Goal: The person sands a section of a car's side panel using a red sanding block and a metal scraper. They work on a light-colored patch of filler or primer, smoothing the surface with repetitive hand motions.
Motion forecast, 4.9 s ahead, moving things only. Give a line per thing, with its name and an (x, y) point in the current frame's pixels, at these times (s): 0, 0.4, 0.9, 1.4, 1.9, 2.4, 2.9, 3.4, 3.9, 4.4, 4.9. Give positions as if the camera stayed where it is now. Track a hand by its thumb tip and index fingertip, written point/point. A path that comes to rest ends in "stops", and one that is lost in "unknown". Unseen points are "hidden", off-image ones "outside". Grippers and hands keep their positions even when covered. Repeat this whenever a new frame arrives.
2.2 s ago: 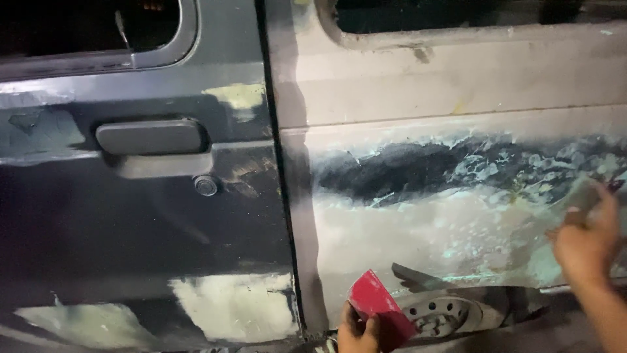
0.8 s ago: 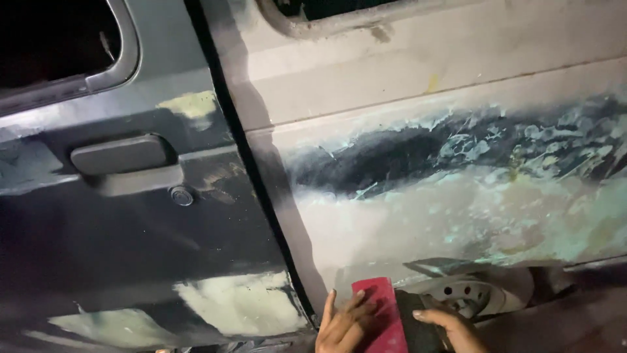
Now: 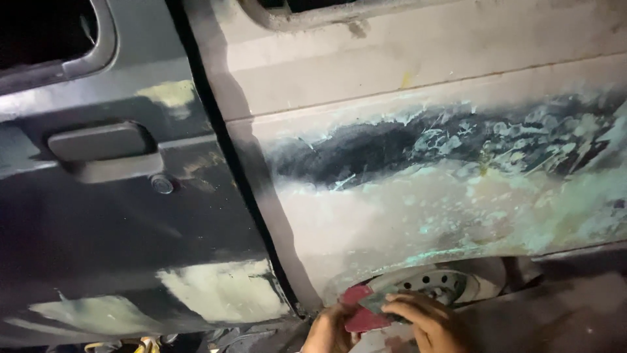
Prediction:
red plastic spreader: (362, 309) (362, 288) (358, 299) (358, 303) (380, 298) (367, 296) (388, 300) (359, 299) (374, 316) (390, 329) (368, 297)
putty-stained metal scraper: (385, 302) (408, 316) (426, 287) (387, 299) (415, 295) (457, 260) (398, 183) (390, 233) (405, 235) (396, 237) (440, 229)
left hand: (356, 312)/(361, 307) (347, 302)/(359, 285) (353, 308)/(357, 295) (350, 301)/(353, 293) (366, 305)/(381, 293) (363, 305)/(365, 304) (371, 315)/(388, 298) (358, 297)/(351, 315) (362, 322)/(365, 318) (382, 334)/(404, 322) (364, 310)/(377, 293)
right hand: (422, 319)/(384, 309) (415, 307)/(412, 288) (436, 288)/(435, 274) (423, 318)/(387, 300) (432, 300)/(429, 293) (468, 270)/(472, 260) (411, 203)/(392, 185) (403, 262)/(373, 245) (435, 263)/(401, 229) (415, 261)/(391, 231) (440, 251)/(441, 228)

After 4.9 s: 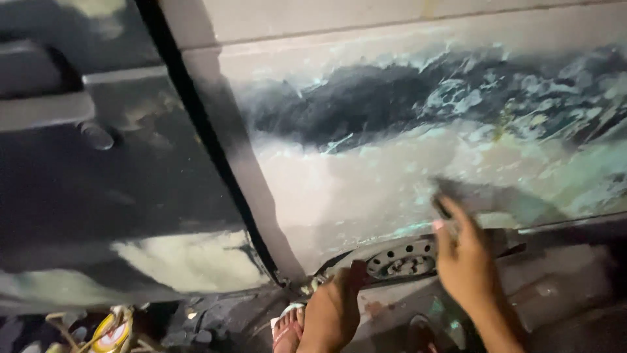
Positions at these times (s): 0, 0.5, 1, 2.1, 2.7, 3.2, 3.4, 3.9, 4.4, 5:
red plastic spreader: (357, 275) (349, 271) (347, 260) (351, 264) (354, 282) (331, 267) (376, 280) (343, 267) (357, 278) (359, 264)
putty-stained metal scraper: (440, 203) (397, 203) (423, 243) (420, 266) (380, 282) (411, 272) (414, 274) (416, 272) (386, 278) (410, 276)
left hand: (353, 288)/(366, 270) (348, 269)/(345, 279) (342, 269)/(341, 275) (342, 272)/(341, 275) (343, 268)/(349, 266) (339, 277)/(332, 266) (355, 293)/(372, 290) (332, 286)/(346, 276) (353, 275)/(350, 273) (353, 277)/(354, 268)
right hand: (439, 227)/(441, 202) (411, 236)/(393, 196) (424, 248)/(429, 244) (433, 270)/(432, 257) (414, 295)/(380, 281) (422, 278)/(426, 259) (429, 275)/(416, 272) (427, 280)/(420, 268) (415, 298)/(382, 280) (422, 278)/(416, 260)

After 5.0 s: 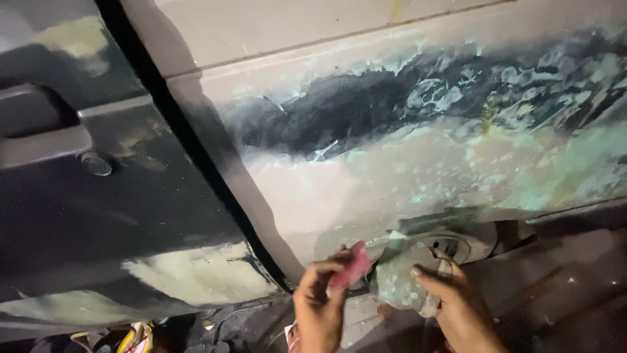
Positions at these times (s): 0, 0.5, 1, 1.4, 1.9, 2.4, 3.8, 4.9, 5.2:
red plastic spreader: (351, 267) (364, 277) (358, 289) (326, 268) (349, 279) (345, 277) (339, 289) (361, 277) (368, 293)
putty-stained metal scraper: (407, 275) (418, 267) (382, 280) (397, 270) (434, 122) (366, 189) (376, 225) (411, 273) (397, 256)
left hand: (346, 280)/(346, 270) (343, 289)/(361, 281) (350, 280)/(349, 278) (316, 267)/(315, 270) (356, 273)/(341, 293) (351, 269)/(343, 293) (338, 274)/(338, 297) (340, 289)/(352, 283) (357, 286)/(358, 280)
right hand: (418, 276)/(412, 258) (430, 270)/(421, 261) (417, 295)/(380, 281) (409, 279)/(399, 262) (436, 139)/(422, 111) (364, 219)/(343, 193) (391, 247)/(356, 226) (418, 265)/(413, 265) (405, 268)/(404, 244)

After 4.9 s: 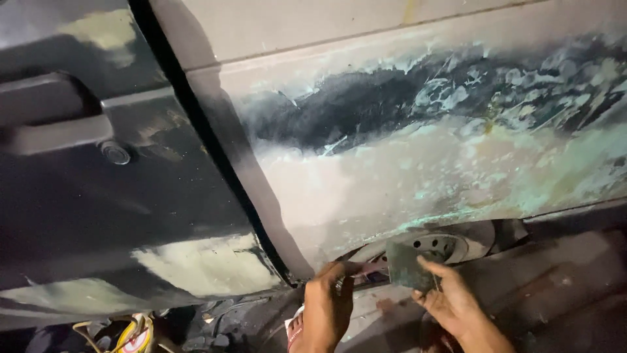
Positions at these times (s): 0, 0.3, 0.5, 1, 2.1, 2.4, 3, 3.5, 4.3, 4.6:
red plastic spreader: (365, 269) (372, 285) (370, 284) (350, 255) (309, 211) (313, 225) (306, 219) (315, 203) (345, 231) (287, 140)
putty-stained metal scraper: (412, 268) (400, 249) (376, 262) (397, 274) (397, 268) (395, 266) (407, 263) (398, 272) (417, 258) (418, 262)
left hand: (345, 280)/(357, 274) (362, 277)/(362, 272) (357, 275)/(358, 273) (343, 268)/(349, 258) (316, 229)/(327, 205) (334, 254)/(331, 220) (311, 255)/(318, 210) (316, 224)/(333, 198) (325, 255)/(343, 227) (280, 186)/(306, 133)
right hand: (419, 259)/(415, 260) (408, 261)/(408, 239) (395, 278)/(370, 261) (405, 271)/(413, 257) (406, 261)/(405, 258) (405, 262)/(400, 261) (417, 263)/(412, 264) (413, 269)/(404, 267) (437, 259)/(430, 255) (439, 259)/(433, 254)

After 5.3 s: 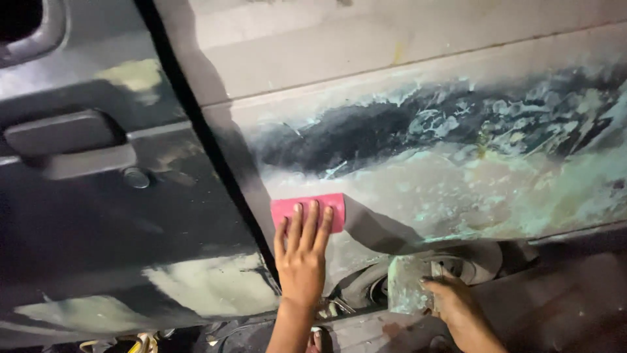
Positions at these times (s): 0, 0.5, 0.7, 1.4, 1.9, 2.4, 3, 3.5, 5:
red plastic spreader: (308, 215) (338, 264) (355, 294) (357, 293) (367, 305) (321, 276) (344, 293) (361, 288) (354, 283)
putty-stained metal scraper: (414, 284) (406, 287) (400, 282) (409, 293) (380, 282) (396, 300) (422, 281) (396, 306) (397, 304)
left hand: (316, 232)/(327, 208) (329, 279)/(341, 263) (345, 287)/(348, 283) (346, 307)/(363, 301) (358, 295)/(359, 289) (324, 282)/(322, 269) (347, 301)/(352, 291) (361, 298)/(376, 296) (350, 295)/(357, 275)
right hand: (424, 277)/(425, 270) (414, 276)/(426, 271) (407, 273)/(408, 273) (414, 281)/(404, 279) (398, 293)/(392, 280) (400, 292)/(402, 277) (436, 277)/(424, 271) (409, 295)/(401, 302) (404, 297)/(418, 274)

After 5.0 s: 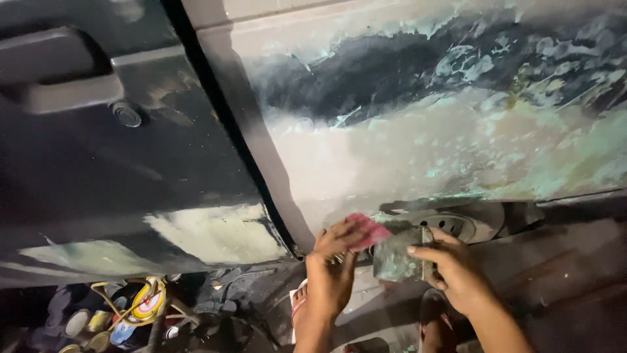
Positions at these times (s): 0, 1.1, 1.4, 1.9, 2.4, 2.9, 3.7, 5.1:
red plastic spreader: (362, 233) (377, 238) (360, 233) (368, 249) (344, 228) (366, 249) (390, 272) (386, 237)
putty-stained metal scraper: (403, 255) (397, 253) (422, 234) (414, 221) (402, 236) (403, 239) (394, 254) (405, 259)
left hand: (358, 245)/(367, 226) (359, 246)/(376, 235) (349, 243)/(355, 248) (352, 242)/(358, 236) (333, 232)/(336, 241) (362, 244)/(362, 236) (378, 247)/(384, 245) (368, 248)/(375, 240)
right hand: (410, 249)/(425, 228) (407, 250)/(404, 250) (436, 240)/(433, 235) (421, 239)/(424, 230) (412, 248)/(415, 227) (417, 234)/(429, 221) (406, 245)/(411, 226) (419, 240)/(421, 236)

